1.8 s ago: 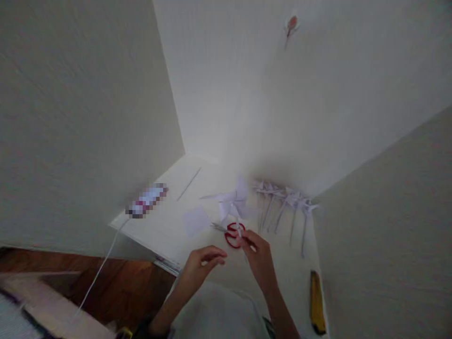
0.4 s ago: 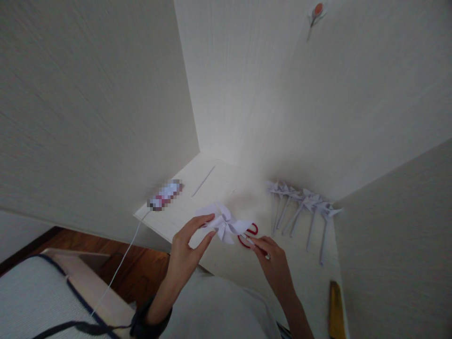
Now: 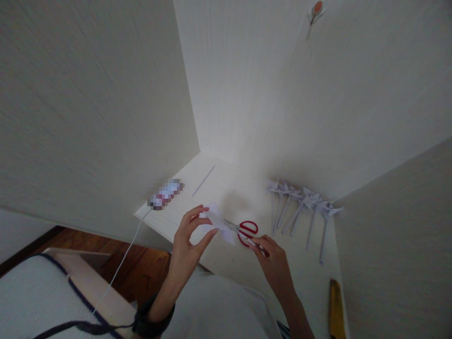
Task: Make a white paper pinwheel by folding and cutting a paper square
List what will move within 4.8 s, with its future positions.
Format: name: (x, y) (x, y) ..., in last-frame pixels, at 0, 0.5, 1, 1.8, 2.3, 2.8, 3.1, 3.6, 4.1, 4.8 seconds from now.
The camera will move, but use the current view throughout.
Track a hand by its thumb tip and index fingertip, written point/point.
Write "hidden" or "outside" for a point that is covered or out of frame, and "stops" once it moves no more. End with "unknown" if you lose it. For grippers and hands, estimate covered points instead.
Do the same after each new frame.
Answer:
white paper pinwheel on a stick: (220, 222) (214, 224) (212, 222) (212, 222) (211, 220) (235, 211) (231, 213) (219, 227) (219, 230) (218, 232)
left hand: (214, 227)/(214, 225) (217, 230)/(219, 228) (215, 230)/(217, 227) (207, 222)/(205, 213) (207, 224)/(199, 211) (192, 222)/(195, 209) (204, 228)/(206, 216) (213, 230)/(210, 229) (216, 230)/(214, 226) (215, 230)/(212, 224)
right hand: (253, 241)/(248, 242) (251, 242)/(246, 244) (251, 243)/(246, 243) (252, 244)/(250, 251) (253, 243)/(250, 249) (252, 243)/(247, 243) (249, 247)/(244, 247) (244, 251)/(239, 251) (243, 251)/(237, 253) (242, 252)/(237, 253)

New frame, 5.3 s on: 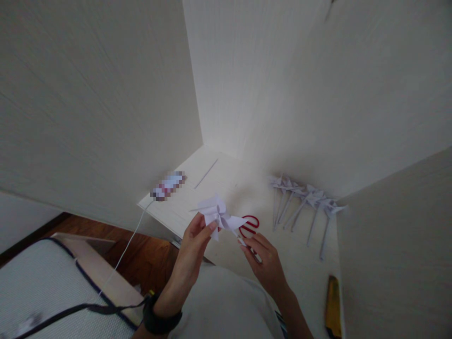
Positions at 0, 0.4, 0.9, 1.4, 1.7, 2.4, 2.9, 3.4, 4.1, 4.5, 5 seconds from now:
white paper pinwheel on a stick: (221, 218) (219, 219) (217, 222) (215, 222) (214, 222) (217, 237) (217, 254) (218, 256) (219, 255) (219, 256) (220, 240)
left hand: (216, 220)/(214, 216) (215, 217)/(215, 215) (214, 219)/(212, 218) (214, 218)/(210, 218) (213, 218)/(209, 218) (214, 237)/(213, 222) (210, 262)/(214, 249) (211, 262)/(217, 251) (211, 260)/(216, 249) (211, 261)/(215, 252) (212, 253)/(212, 225)

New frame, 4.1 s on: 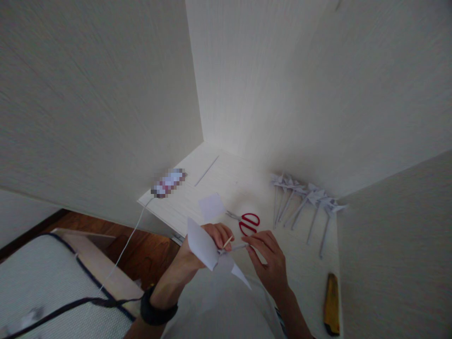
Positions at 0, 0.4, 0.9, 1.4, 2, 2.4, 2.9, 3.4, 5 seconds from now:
white paper pinwheel on a stick: (221, 254) (221, 256) (222, 239) (224, 230) (222, 231) (221, 232) (217, 226) (219, 220) (219, 211)
left hand: (214, 261)/(219, 249) (214, 262)/(217, 252) (214, 253)/(214, 224) (214, 236)/(217, 213) (212, 233)/(215, 219) (213, 233)/(215, 223) (214, 226)/(213, 219) (213, 218)/(213, 212) (209, 216)/(210, 212)
right hand: (249, 244)/(240, 240) (248, 243)/(240, 240) (245, 242)/(238, 241) (245, 243)/(239, 242) (243, 243)/(237, 242) (243, 244)/(236, 243) (240, 243)/(235, 247) stops

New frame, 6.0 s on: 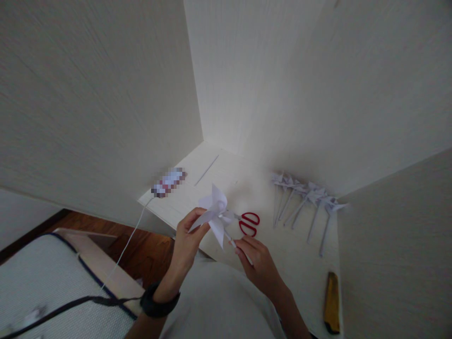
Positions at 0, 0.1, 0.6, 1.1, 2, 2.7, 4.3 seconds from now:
white paper pinwheel on a stick: (218, 214) (218, 214) (217, 213) (216, 211) (214, 210) (234, 200) hidden
left hand: (213, 220)/(211, 220) (213, 219)/(211, 220) (210, 215)/(209, 216) (208, 212)/(208, 212) (205, 213)/(205, 213) (216, 215)/(216, 211) (220, 221)/(221, 221)
right hand: (236, 248)/(229, 248) (236, 248)/(229, 248) (236, 249)/(229, 253) (234, 249)/(228, 254) (233, 248)/(225, 252) (249, 237)/(242, 238) unknown

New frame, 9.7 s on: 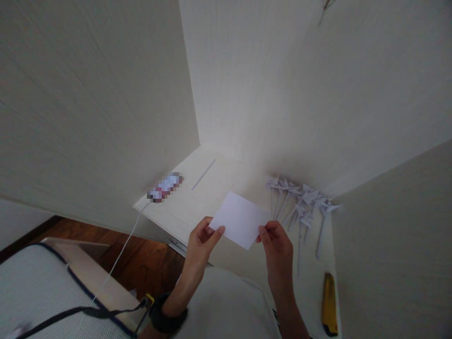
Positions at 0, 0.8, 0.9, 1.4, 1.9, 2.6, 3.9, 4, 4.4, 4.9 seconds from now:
white paper square: (239, 220) (247, 218) (247, 218) (246, 219) (250, 224) (247, 226) (250, 223) (249, 223) (249, 227) (246, 238)
left hand: (225, 226)/(221, 229) (220, 224)/(221, 231) (220, 224)/(220, 231) (218, 224)/(219, 232) (220, 225)/(220, 235) (229, 231)/(227, 237) (236, 236)/(238, 240) (236, 236)/(238, 240) (234, 237)/(236, 241) (231, 238)/(234, 241)
right hand: (260, 226)/(261, 231) (266, 225)/(268, 230) (266, 225)/(268, 230) (269, 226)/(268, 233) (278, 226)/(268, 221) (263, 241)/(254, 218) (244, 237)/(245, 221) (244, 237)/(245, 221) (239, 238)/(243, 220) (244, 242)/(243, 227)

